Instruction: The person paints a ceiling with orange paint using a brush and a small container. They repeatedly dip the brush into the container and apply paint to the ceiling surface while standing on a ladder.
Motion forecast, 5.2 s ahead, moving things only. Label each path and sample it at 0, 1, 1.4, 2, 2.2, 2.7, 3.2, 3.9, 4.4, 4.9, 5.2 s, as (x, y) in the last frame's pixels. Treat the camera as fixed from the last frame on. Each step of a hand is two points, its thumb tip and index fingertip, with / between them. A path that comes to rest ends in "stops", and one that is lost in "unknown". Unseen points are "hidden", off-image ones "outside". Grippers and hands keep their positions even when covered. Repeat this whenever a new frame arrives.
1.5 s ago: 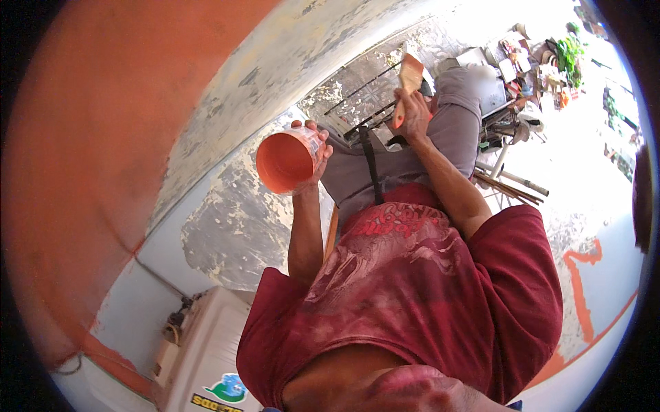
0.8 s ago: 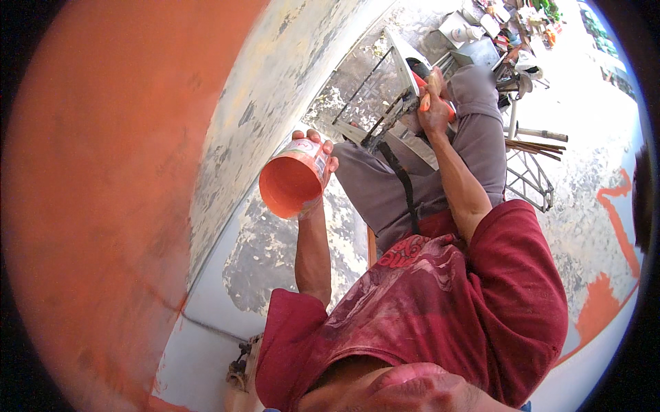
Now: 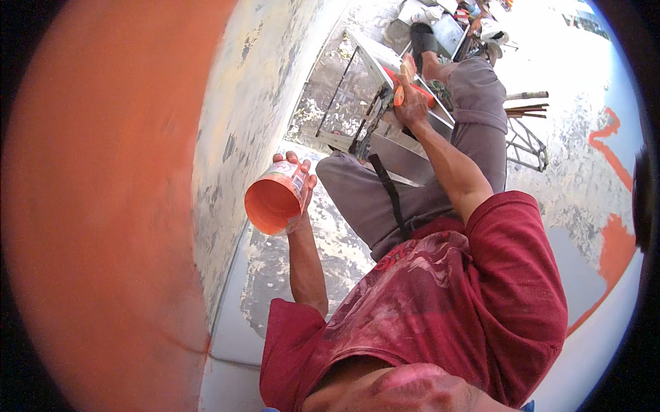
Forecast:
small orange paint container: (277, 199) (285, 148) (286, 145) (288, 141) (284, 141) (288, 159) (292, 187) (285, 194) (280, 183) (282, 192) (278, 200)
wooden paintbrush with orange-tipped handle: (404, 79) (404, 86) (402, 87) (402, 90) (405, 89) (404, 84) (402, 78) (410, 79) (413, 72) (425, 57) (430, 54)
left hand: (267, 181)/(277, 156) (283, 130)/(295, 106) unknown
right hand: (395, 87)/(396, 77) (391, 93)/(396, 87) (389, 95)/(394, 87) (390, 98)/(395, 88) (385, 111)/(397, 88) (388, 106)/(397, 82) (397, 84)/(400, 73) (404, 82)/(399, 74) (405, 72)/(404, 68) (423, 64)/(418, 53) (427, 58)/(413, 46)

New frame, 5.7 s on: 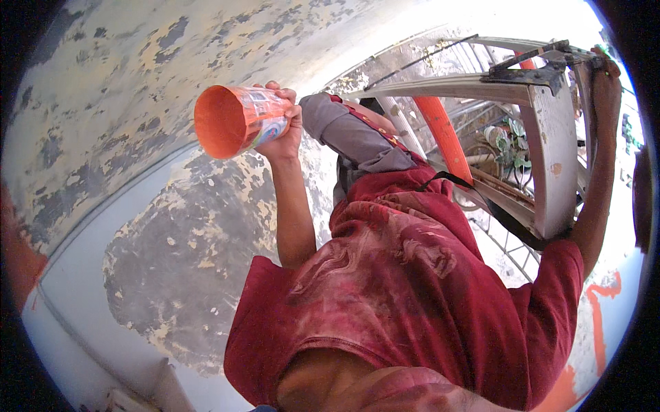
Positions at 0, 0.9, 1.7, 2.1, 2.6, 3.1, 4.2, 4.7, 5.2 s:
small orange paint container: (240, 121) (287, 56) (271, 43) (252, 74) (239, 79) (247, 84) (294, 28) (313, 17) (306, 19)
left hand: (239, 116)/(254, 89) (270, 71)/(291, 44) (259, 63)/(278, 31) (239, 96)/(252, 61) (235, 93)/(246, 60) (234, 101)/(243, 69) (262, 46)/(281, 16) (271, 38)/(287, 9) (270, 37)/(288, 6)

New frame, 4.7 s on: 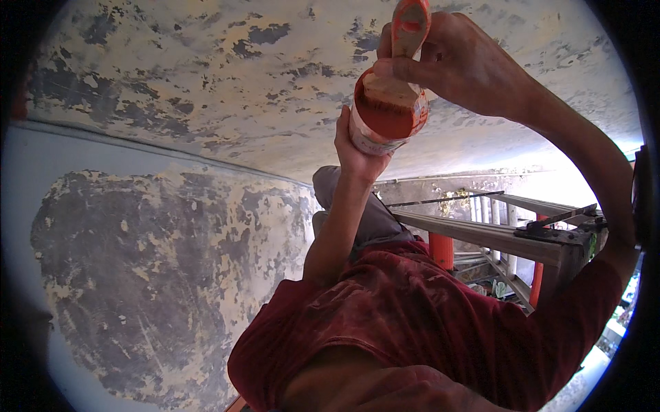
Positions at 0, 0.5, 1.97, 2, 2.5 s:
small orange paint container: (386, 113) (380, 111) (370, 112) (367, 111) (329, 77)
wooden paintbrush with orange-tipped handle: (398, 70) (400, 52) (387, 55) (385, 52) outside
left hand: (339, 110)/(368, 92) (339, 108)/(371, 90) (327, 110)/(361, 88) (326, 110)/(359, 88) (297, 92)/(329, 65)
right hand: (385, 69)/(392, 59) (397, 10)/(411, 35) (387, 10)/(401, 39) (385, 9)/(401, 37) outside

